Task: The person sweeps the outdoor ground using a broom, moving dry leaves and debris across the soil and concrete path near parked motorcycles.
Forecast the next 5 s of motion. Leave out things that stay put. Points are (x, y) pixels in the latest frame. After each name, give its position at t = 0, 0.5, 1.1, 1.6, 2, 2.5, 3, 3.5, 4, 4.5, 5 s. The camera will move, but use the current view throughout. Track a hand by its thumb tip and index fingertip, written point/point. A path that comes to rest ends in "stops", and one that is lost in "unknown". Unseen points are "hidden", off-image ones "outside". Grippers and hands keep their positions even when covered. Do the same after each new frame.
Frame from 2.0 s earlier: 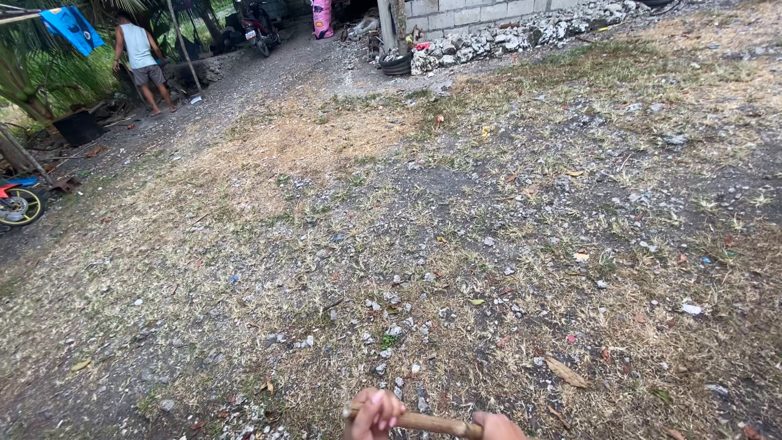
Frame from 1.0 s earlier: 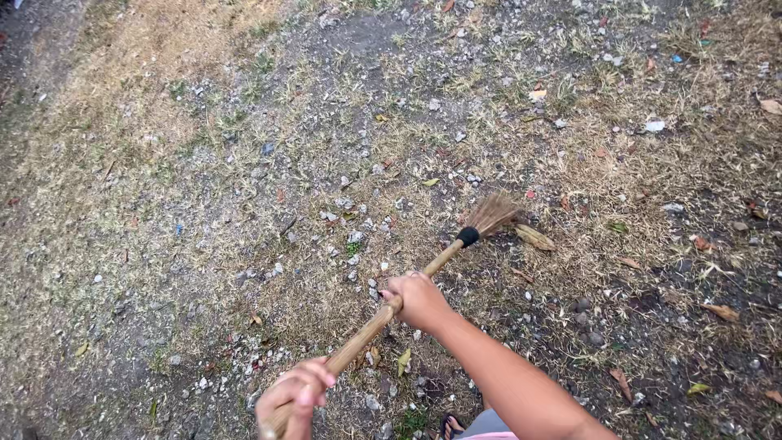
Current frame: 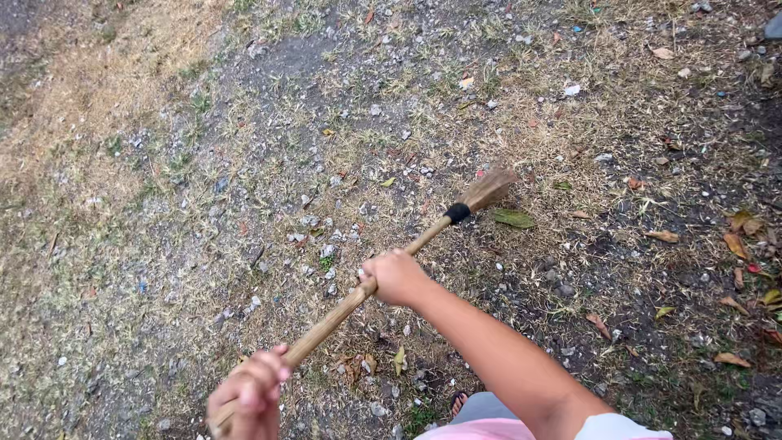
stick broom with wooden handle: (403, 253) (453, 276) (459, 269) (425, 317) (492, 374) (566, 303) (647, 274) outside outside outside outside
large green leaf: (513, 218) (513, 218) (513, 218) (600, 321) (646, 387) outside outside stops
pile of dry leaves: (755, 263) (755, 263) (755, 263) (755, 263) (755, 263) (755, 263) (755, 263) outside outside hidden hidden
left hand: (249, 389)/(264, 403) (243, 338)/(252, 366) (271, 344)/(280, 366) (210, 432)/outside (333, 419)/(341, 437) (435, 407)/(434, 411) (458, 347)/(458, 366) (663, 347)/(661, 362) outside outside outside
right hand: (366, 278)/(374, 283) (395, 296)/(403, 299) (404, 290)/(415, 297) (369, 343)/(377, 341) (439, 385)/(443, 380) (506, 299)/(513, 309) (549, 270)/(558, 279) (695, 315)/(699, 323) (751, 323)/(767, 331) outside outside

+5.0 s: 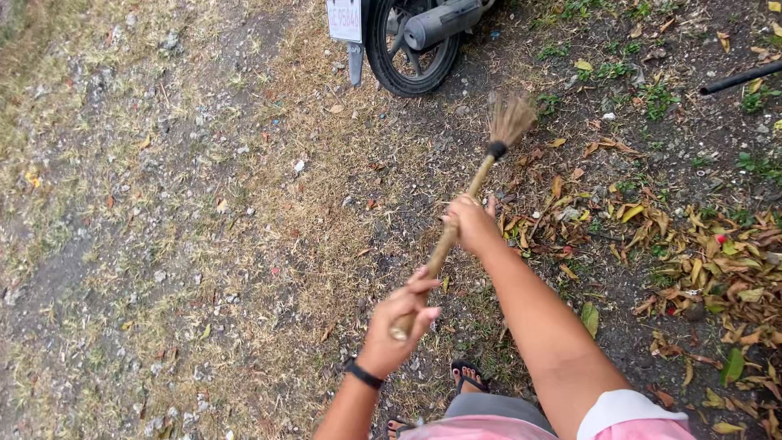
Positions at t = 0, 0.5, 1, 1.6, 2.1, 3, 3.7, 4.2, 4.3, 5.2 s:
stick broom with wooden handle: (469, 198) (430, 233) (423, 315) (381, 400) outside (392, 349) (461, 183) (487, 194) (497, 185) (617, 204)
pile of dry leaves: (654, 244) (654, 244) (653, 361) outside (691, 262) (691, 262) (691, 262) (691, 262) (691, 262) outside
left hand: (439, 309)/(429, 317) (310, 363)/(320, 378) (238, 428)/(257, 438) outside outside outside (441, 319)/(431, 332) (360, 317)/(376, 321) (427, 306)/(430, 308) (508, 214)/(512, 225)
right hand: (445, 211)/(448, 223) (385, 255)/(399, 265) (370, 334)/(383, 344) (335, 414)/(341, 420) outside (372, 346)/(377, 357) (423, 216)/(434, 215) (425, 218)/(438, 224) (442, 210)/(454, 217) (549, 215)/(553, 218)

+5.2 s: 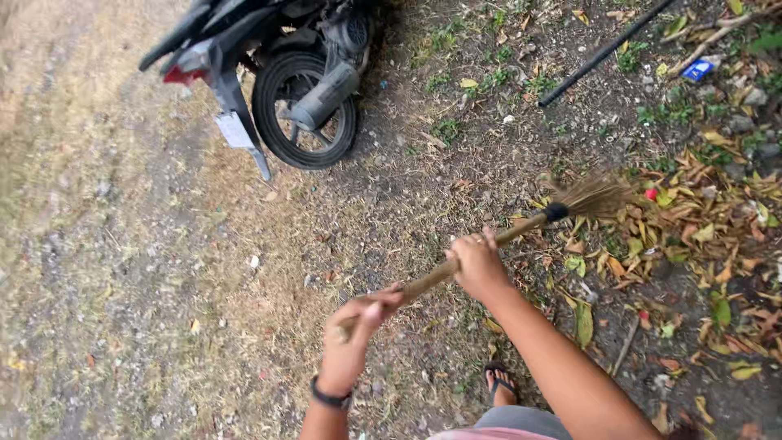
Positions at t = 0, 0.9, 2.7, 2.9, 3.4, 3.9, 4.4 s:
stick broom with wooden handle: (489, 243) (462, 303) outside outside outside outside outside
pile of dry leaves: (666, 220) (681, 252) hidden hidden hidden hidden hidden
left hand: (376, 308)/(384, 316) (363, 390)/(368, 406) outside outside outside outside outside
right hand: (450, 260)/(454, 263) (414, 309)/(426, 319) (317, 406)/(321, 402) outside outside outside outside

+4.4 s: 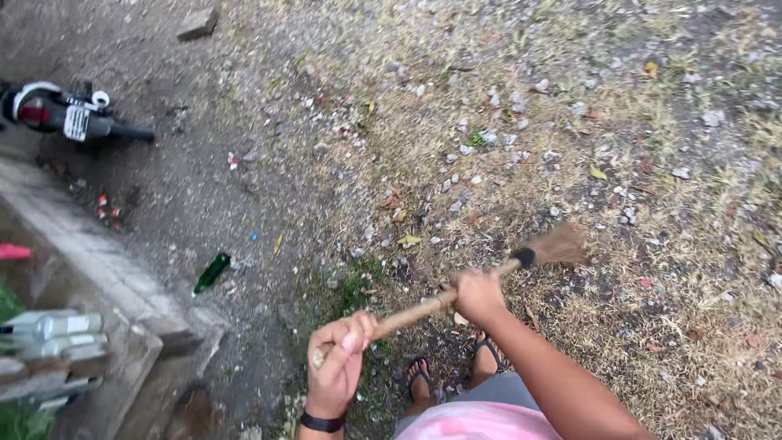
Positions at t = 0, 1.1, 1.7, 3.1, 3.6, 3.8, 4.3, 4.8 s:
stick broom with wooden handle: (483, 279) (234, 356) (253, 369) (291, 226) (329, 185) (323, 167) (389, 156) (443, 92)
left hand: (344, 331)/(338, 352) outside outside (182, 306)/(191, 325) (164, 269)/(179, 291) (232, 228)/(237, 246) (222, 147)/(231, 170) (291, 78)/(287, 103)
right hand: (445, 290)/(455, 294) (236, 391)/(251, 383) (248, 410)/(244, 402) (288, 265)/(297, 266) (317, 228)/(320, 228) (313, 203)/(321, 206) (361, 193)/(366, 188) (411, 127)/(415, 126)

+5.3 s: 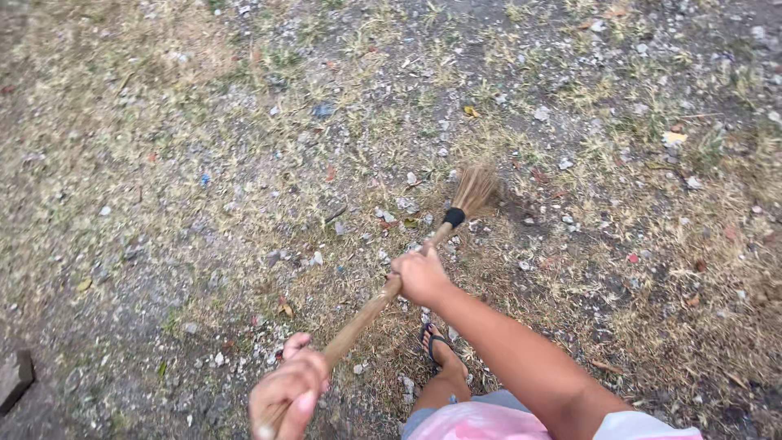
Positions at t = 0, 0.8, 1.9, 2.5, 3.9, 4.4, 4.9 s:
stick broom with wooden handle: (423, 252) (503, 205) (446, 164) (421, 215) (295, 361) (341, 291) (276, 287)
left hand: (315, 394)/(311, 410) (341, 291)/(346, 315) (480, 190)/(478, 193) (418, 217)/(419, 208) outside outside outside
right hand: (395, 279)/(402, 279) (455, 245)/(456, 241) (433, 203)/(430, 198) (399, 238)/(398, 231) (295, 412)/(311, 401) (340, 338)/(340, 334) (268, 338)/(272, 334)

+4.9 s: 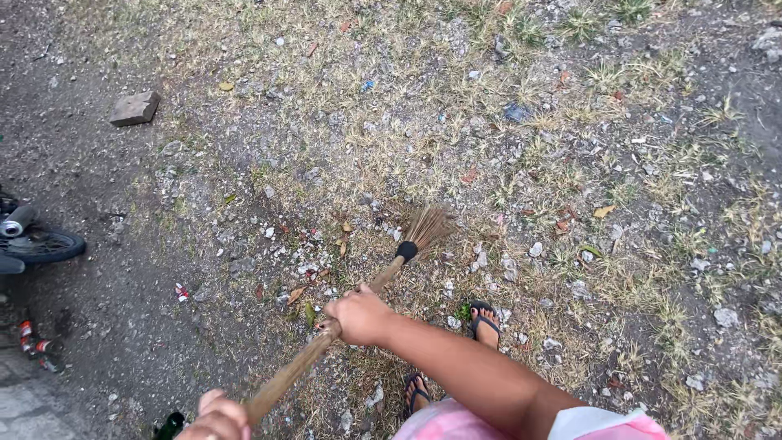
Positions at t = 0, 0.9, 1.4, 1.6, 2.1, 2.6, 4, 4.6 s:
stick broom with wooden handle: (370, 288) (485, 238) (480, 213) (448, 210) (370, 228) (412, 213) (351, 134) (309, 103)
left hand: (244, 413)/(246, 428) (348, 327)/(330, 351) (399, 285)/(397, 305) (337, 310)/(337, 333) (221, 283)/(227, 309) (288, 231)/(289, 249) (227, 162)/(240, 181) (183, 156)/(192, 180)
right hand: (334, 333)/(338, 329) (438, 273)/(437, 267) (440, 244)/(443, 241) (403, 246)/(412, 246) (341, 263)/(338, 255) (389, 239)/(392, 236) (346, 173)/(345, 174) (295, 154)/(302, 149)

